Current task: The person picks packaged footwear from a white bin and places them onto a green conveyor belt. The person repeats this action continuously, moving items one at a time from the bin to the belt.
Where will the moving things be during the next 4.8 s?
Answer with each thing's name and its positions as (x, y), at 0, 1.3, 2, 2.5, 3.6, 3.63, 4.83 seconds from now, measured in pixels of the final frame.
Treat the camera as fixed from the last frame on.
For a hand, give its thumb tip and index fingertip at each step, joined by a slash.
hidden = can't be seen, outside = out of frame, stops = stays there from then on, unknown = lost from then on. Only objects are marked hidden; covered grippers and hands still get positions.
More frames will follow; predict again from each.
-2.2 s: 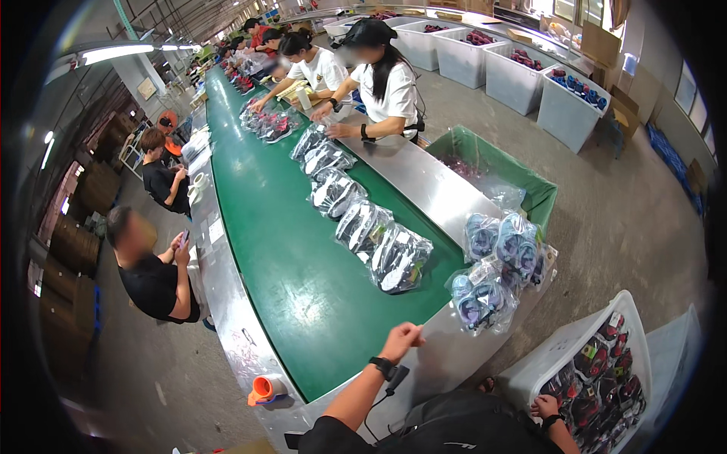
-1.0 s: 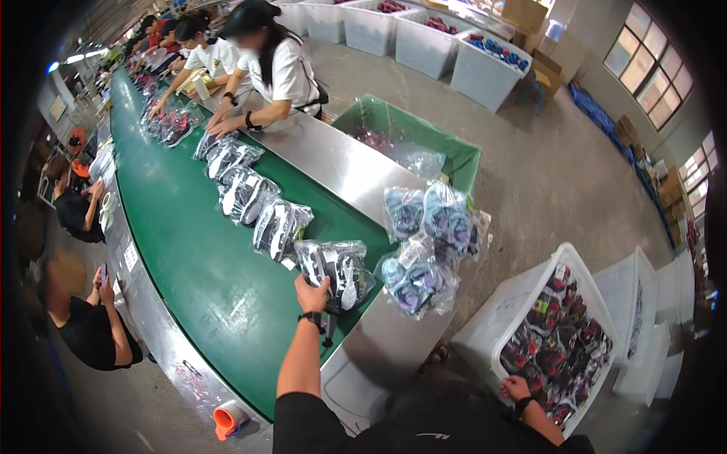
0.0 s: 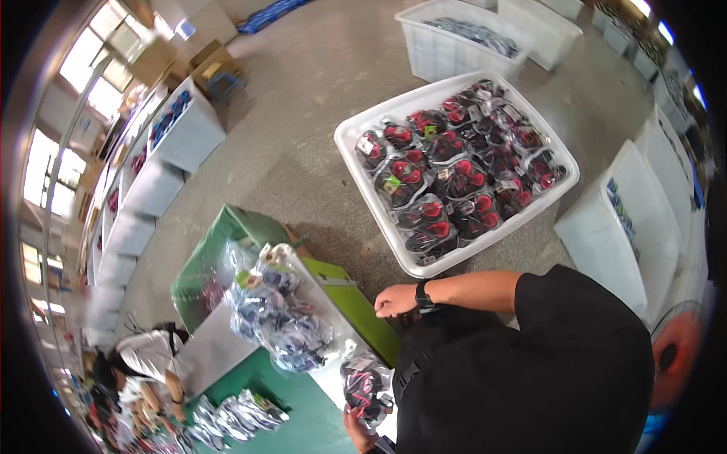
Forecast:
bagged black and red shoes: (367, 388) (461, 179) stops
bagged black and red shoes: (259, 412) (259, 412) (259, 412) (282, 398) (336, 396) (337, 397) (488, 175)
left hand: (355, 411)/(350, 403) (385, 358)/(381, 358) (306, 401)/(302, 405) (278, 408)/(272, 416) (346, 413)/(340, 416) (346, 413)/(341, 415) (406, 326)/(396, 322)
right hand: (379, 316)/(382, 313) (478, 202)/(479, 211) (477, 241)/(478, 244) (484, 259)/(485, 256) (445, 258)/(445, 255) (441, 258)/(441, 256) (499, 172)/(494, 175)

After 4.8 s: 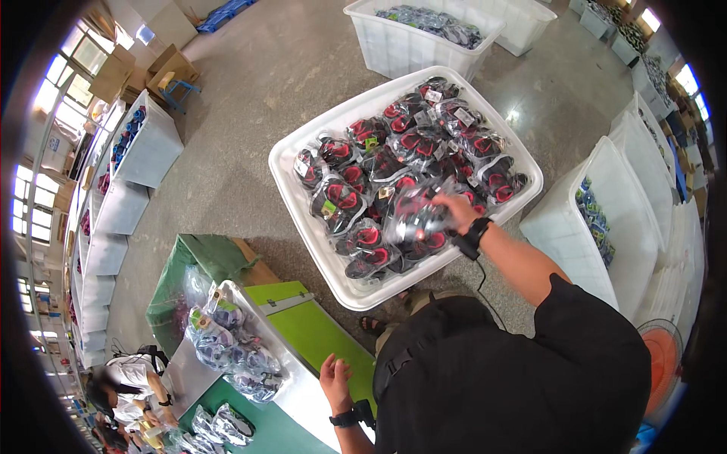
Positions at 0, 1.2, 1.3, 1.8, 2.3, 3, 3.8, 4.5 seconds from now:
bagged black and red shoes: (418, 211) hidden hidden hidden hidden hidden (432, 164) (432, 164)
bagged black and red shoes: (233, 424) (233, 424) (233, 424) (236, 420) (250, 418) (308, 408) (322, 400) (356, 324)
left hand: (340, 362)/(333, 355) (288, 413)/(284, 413) (278, 418)/(273, 418) (244, 420)/(236, 428) (260, 420)/(260, 432) (307, 428)/(309, 424) (307, 419)/(312, 410) (335, 349)/(332, 336)
right hand: (438, 200)/(432, 202) (419, 269)/(420, 268) (414, 276)/(414, 273) (429, 277)/(429, 272) (407, 292)/(407, 286) (393, 282)/(392, 281) (346, 313)/(344, 307) (369, 314)/(362, 285)

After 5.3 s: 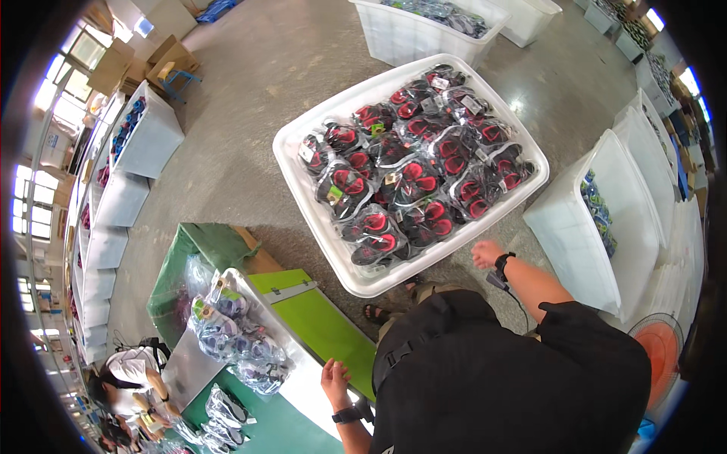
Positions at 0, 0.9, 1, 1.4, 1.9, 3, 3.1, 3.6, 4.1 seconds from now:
bagged black and red shoes: (227, 405) (227, 405) (227, 405) (232, 394) (239, 388) (316, 394) (313, 395) (319, 405) (322, 368)
left hand: (335, 365)/(334, 360) (305, 399)/(303, 399) (292, 402)/(290, 402) (241, 403)/(234, 408) (243, 399)/(238, 409) (318, 413)/(318, 414) (313, 409)/(311, 411) (308, 420)/(308, 414) (299, 388)/(305, 376)
right hand: (472, 250)/(474, 247) (434, 262)/(435, 260) (429, 265)/(430, 262) (426, 270)/(425, 264) (437, 279)/(439, 269) (403, 272)/(402, 270) (399, 271)/(398, 269) (388, 276)/(392, 278) (320, 339)/(327, 337)

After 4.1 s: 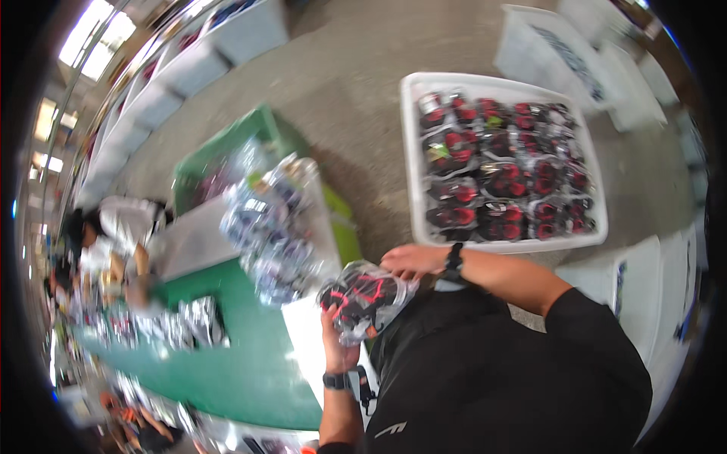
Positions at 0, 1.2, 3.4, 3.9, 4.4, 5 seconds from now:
bagged black and red shoes: (366, 297) (497, 111) stops
left hand: (331, 308)/(344, 298) (350, 332)/(344, 328) unknown
right hand: (386, 265)/(385, 269) (488, 212)/(489, 218) (478, 145)/(480, 154) (468, 114)/(467, 119) (492, 180)/(490, 188) (500, 205)/(499, 211)

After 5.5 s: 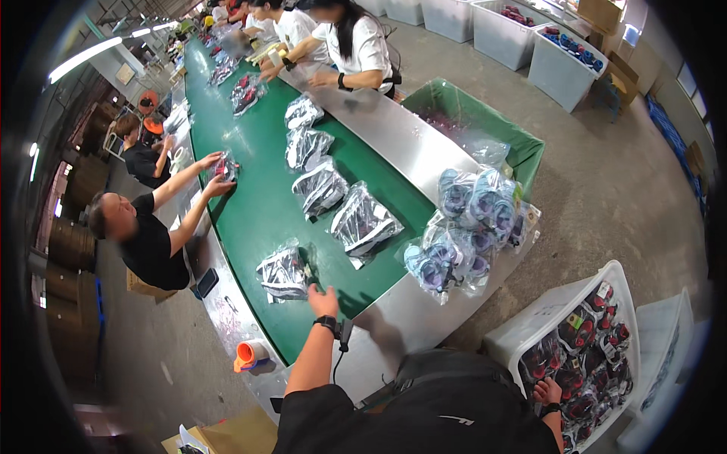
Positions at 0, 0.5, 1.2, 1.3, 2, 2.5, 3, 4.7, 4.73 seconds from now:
bagged black and red shoes: (365, 222) (365, 222) (365, 222) (365, 222) (365, 222) (365, 222) (365, 222) (373, 294) (371, 295)
bagged black and red shoes: (284, 272) (286, 277) (369, 297) (377, 304) (393, 308) (509, 343) (573, 367) (596, 359) (596, 359)
left hand: (329, 287)/(313, 284) (292, 278)/(285, 296) (367, 325)/(381, 326) (365, 336)/(372, 340) (366, 315)/(352, 304) (482, 337)/(474, 307) (491, 345)/(489, 332) (341, 306)/(331, 290) (338, 313)/(330, 297)
right hand: (549, 377)/(547, 379) (557, 368)/(555, 368) (539, 374)/(537, 376) (540, 369)/(538, 369) (539, 361)/(534, 360) (514, 345)/(511, 327) (582, 375)/(580, 373) (532, 365)/(529, 365) (531, 362)/(527, 362)

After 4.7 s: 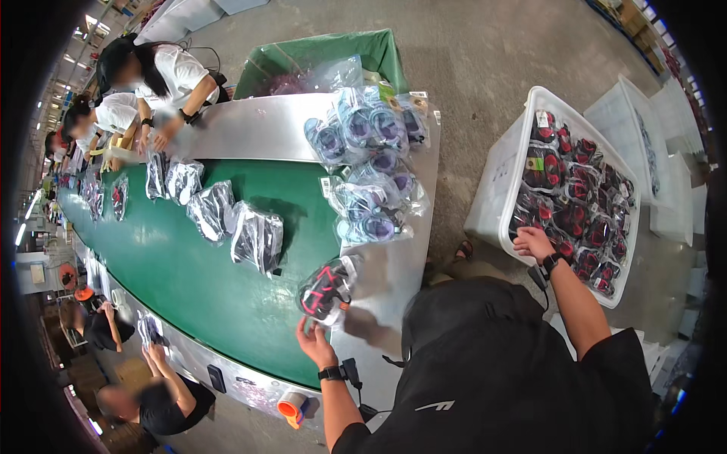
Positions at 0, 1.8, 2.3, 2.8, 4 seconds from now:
bagged black and red shoes: (327, 288) (547, 228) (578, 222) stops
bagged black and red shoes: (257, 237) (257, 237) (257, 237) (257, 237) (319, 245)
bagged light blue shoes: (371, 212) (371, 212) (371, 212) (386, 196) (393, 202)
left hand: (317, 322)/(301, 314) (458, 246)/(451, 238) (346, 225)/(320, 232) (379, 202)/(348, 196) (310, 261)/(309, 266)
right hand: (521, 232)/(518, 232) (570, 239)/(565, 239) (553, 265)/(552, 262) (544, 282)/(544, 279) (539, 283)/(538, 281)

